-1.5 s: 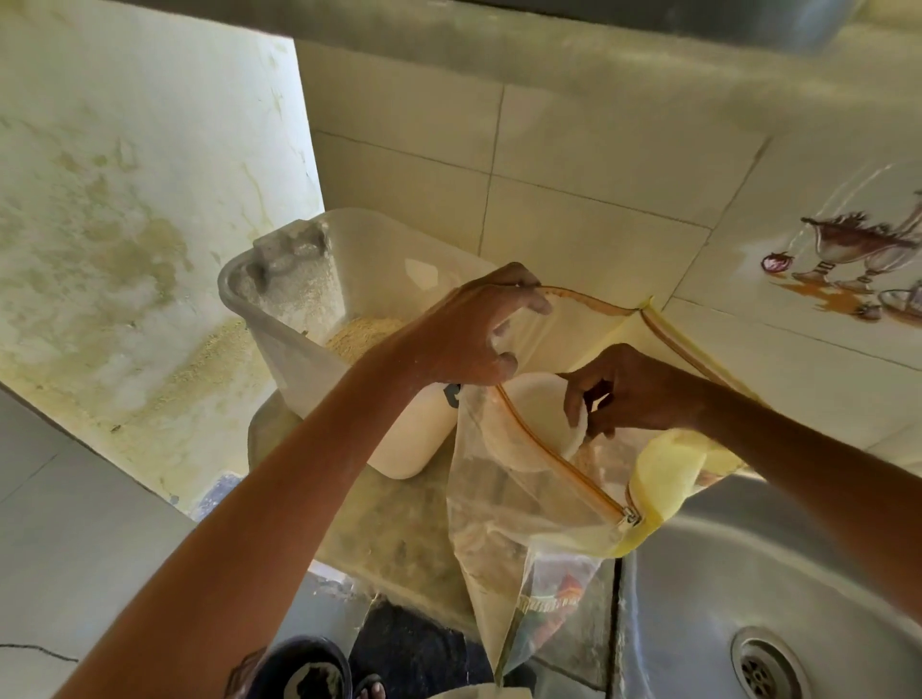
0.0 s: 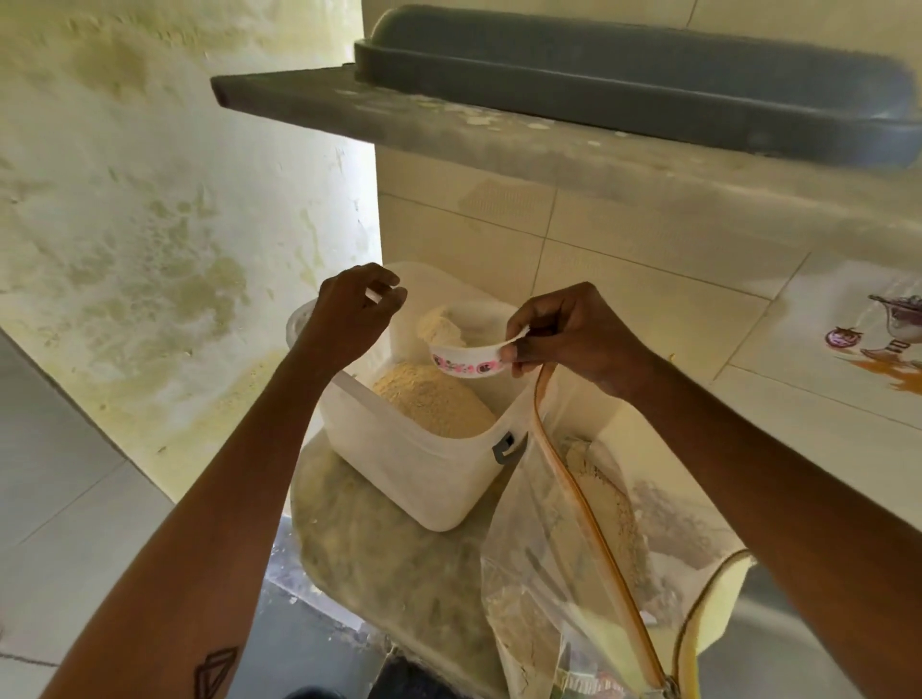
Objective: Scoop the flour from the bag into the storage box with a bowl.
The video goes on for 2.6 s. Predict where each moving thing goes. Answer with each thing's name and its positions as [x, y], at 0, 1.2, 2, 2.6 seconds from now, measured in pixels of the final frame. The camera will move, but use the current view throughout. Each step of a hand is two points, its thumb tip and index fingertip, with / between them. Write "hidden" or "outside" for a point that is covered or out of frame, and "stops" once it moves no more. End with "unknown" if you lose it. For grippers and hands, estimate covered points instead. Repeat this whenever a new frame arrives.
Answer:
small white bowl with pink pattern: [473, 340] [441, 385] [442, 415] [434, 395]
left hand: [401, 290]/[397, 288] [402, 298]/[398, 300] [401, 302]/[400, 308] [403, 301]/[402, 309]
right hand: [505, 357]/[508, 340] [446, 383]/[462, 374] [439, 385]/[460, 391] [441, 370]/[458, 379]

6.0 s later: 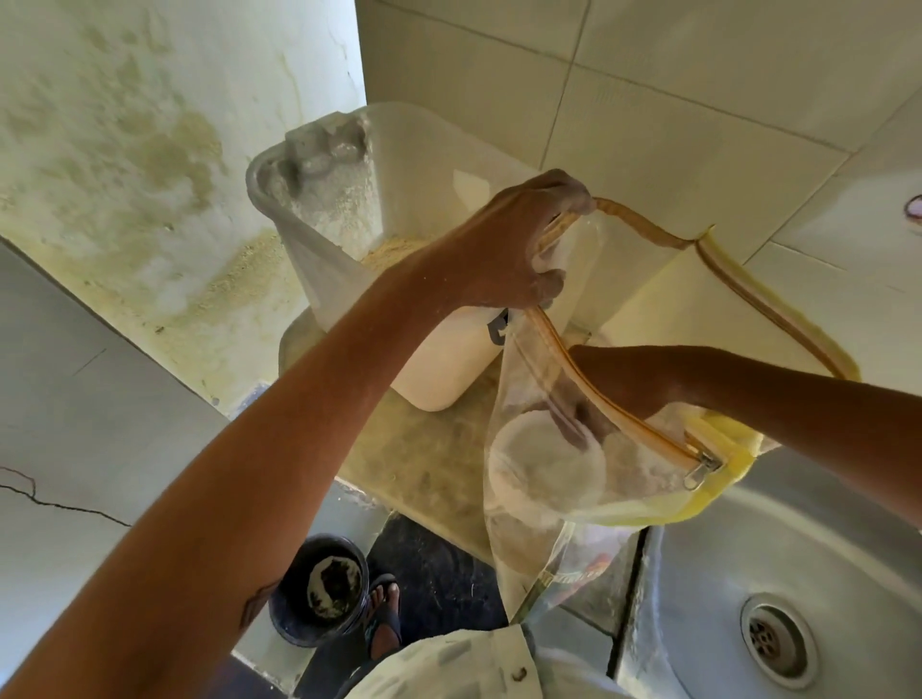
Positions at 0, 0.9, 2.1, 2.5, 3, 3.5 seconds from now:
small white bowl with pink pattern: [546, 466] [663, 283] [454, 249] [462, 267] [476, 200] [651, 267]
left hand: [559, 281]/[579, 211] [531, 198]/[548, 174] [377, 149]/[380, 155] [381, 161]/[385, 168] [390, 168]/[394, 159] [550, 200]/[557, 199]
right hand: [574, 428]/[574, 431] [730, 311]/[718, 276] [451, 231]/[488, 243] [448, 231]/[480, 228] [497, 204]/[526, 187] [696, 275]/[705, 254]

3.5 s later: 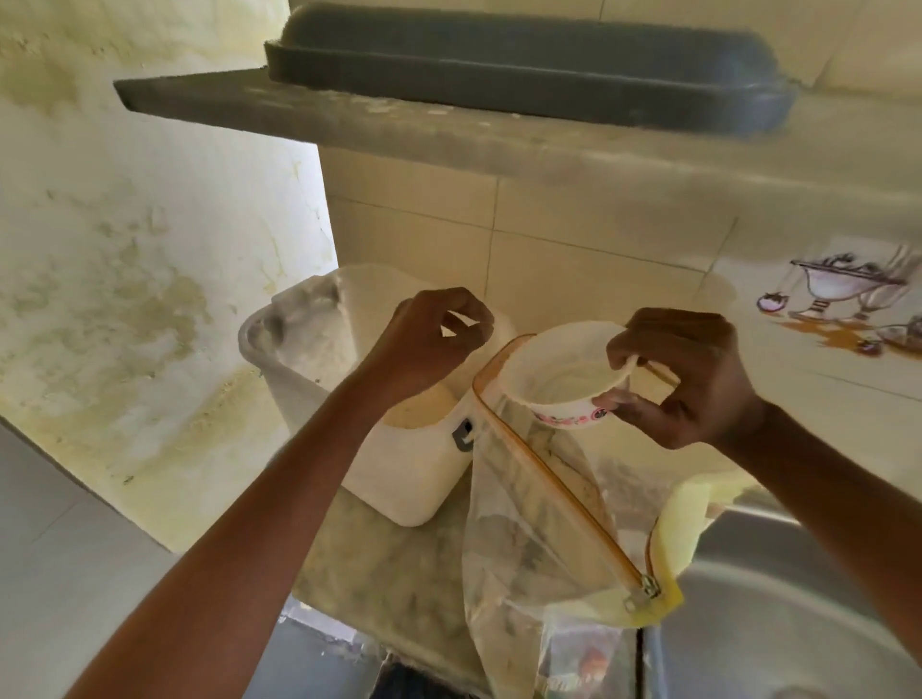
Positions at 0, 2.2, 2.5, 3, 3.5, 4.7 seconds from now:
small white bowl with pink pattern: [568, 373] [560, 588] [558, 513] [604, 434] [592, 372] [426, 399]
clear zippered flour bag with yellow trim: [583, 512] [614, 498] [601, 501] stops
left hand: [486, 327]/[492, 325] [533, 390]/[539, 336] [525, 402]/[542, 353] [527, 394]/[546, 355] [430, 318]/[429, 303] [345, 312]/[343, 306]
right hand: [597, 377]/[609, 358] [597, 529]/[569, 536] [607, 503]/[585, 504] [657, 438]/[642, 434] [645, 382]/[634, 369] [424, 381]/[437, 366]

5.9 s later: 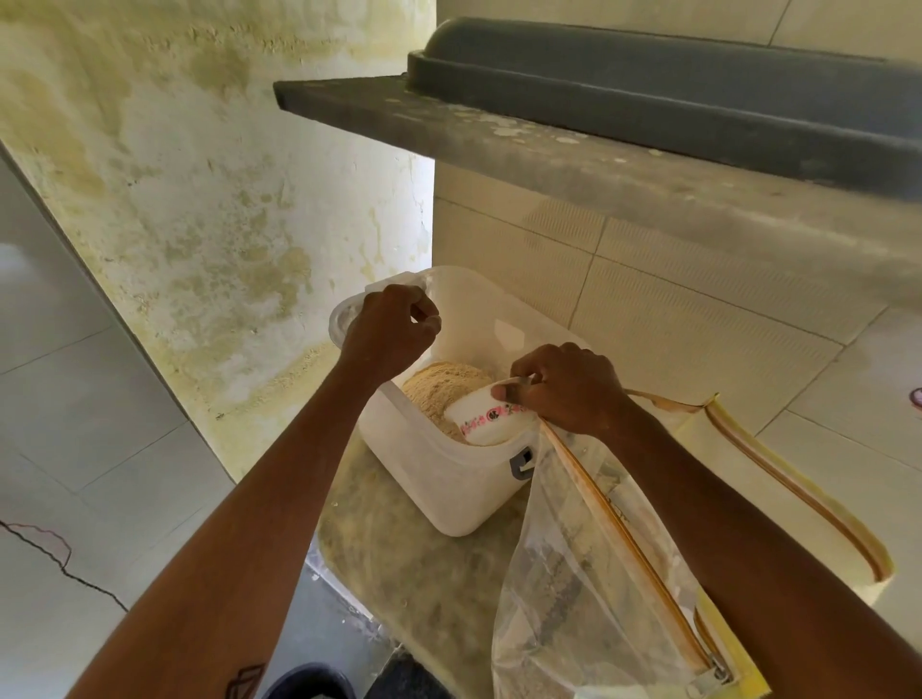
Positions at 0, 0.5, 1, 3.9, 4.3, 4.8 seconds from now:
small white bowl with pink pattern: [490, 412] [485, 406] [524, 363] [572, 596] [636, 520] [689, 443]
left hand: [432, 318]/[438, 322] [432, 319]/[439, 322] [438, 317]/[445, 314] [599, 432]/[625, 378] [596, 431]/[625, 401] [534, 348]/[538, 332]
right hand: [488, 388]/[516, 392] [484, 383]/[518, 392] [550, 402]/[562, 371] [630, 578]/[612, 565] [687, 564]/[682, 535] [746, 478]/[735, 444]

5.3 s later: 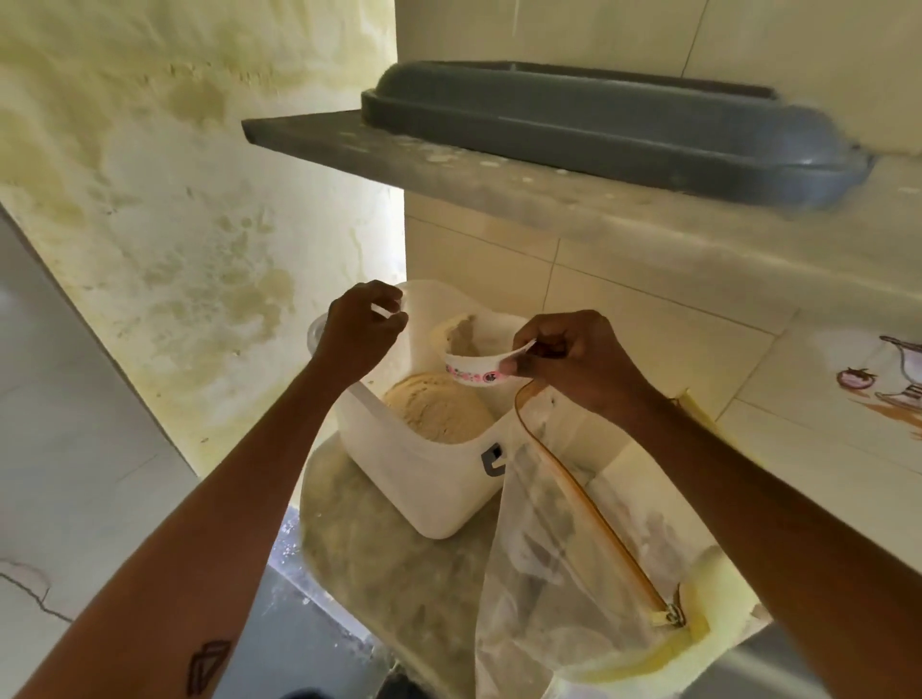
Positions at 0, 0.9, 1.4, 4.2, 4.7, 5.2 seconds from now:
small white bowl with pink pattern: [483, 347] [449, 430] [442, 417] hidden hidden [548, 596]
clear zippered flour bag with yellow trim: [612, 555] [612, 555] [612, 555] [630, 545] [631, 546] [621, 559]
left hand: [403, 316]/[399, 299] [404, 319]/[400, 309] [402, 323]/[401, 313] [563, 416]/[562, 359] [559, 415]/[558, 356] [563, 430]/[582, 379]
right hand: [500, 369]/[513, 355] [449, 413]/[469, 407] [448, 402]/[469, 402] unknown

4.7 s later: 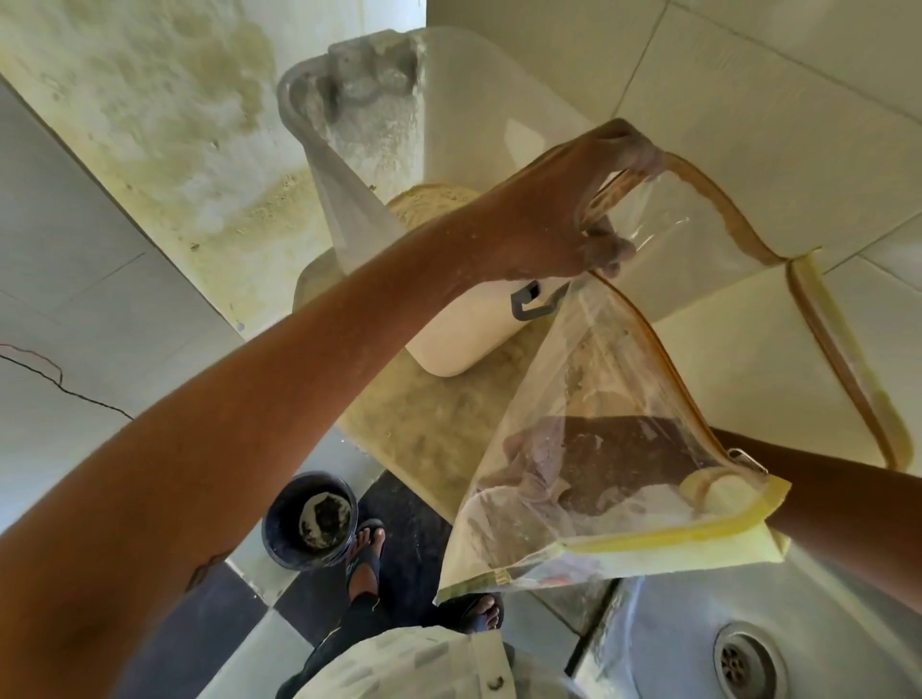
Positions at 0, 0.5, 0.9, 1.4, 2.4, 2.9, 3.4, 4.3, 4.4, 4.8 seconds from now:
small white bowl with pink pattern: hidden [563, 449] [668, 365] [749, 208] [511, 144] [510, 149] [492, 147] [196, 154] [185, 217] [320, 370]
clear zippered flour bag with yellow trim: [666, 411] [654, 423] [654, 428] [639, 428] stops
left hand: [624, 249]/[642, 162] [626, 270]/[671, 200] [634, 235]/[663, 188] [529, 50]/[536, 67] [374, 74]/[381, 32] [347, 72]/[358, 34] [331, 84]/[341, 36] [206, 259]/[209, 232] [205, 292]/[207, 273] [272, 383]/[298, 372]

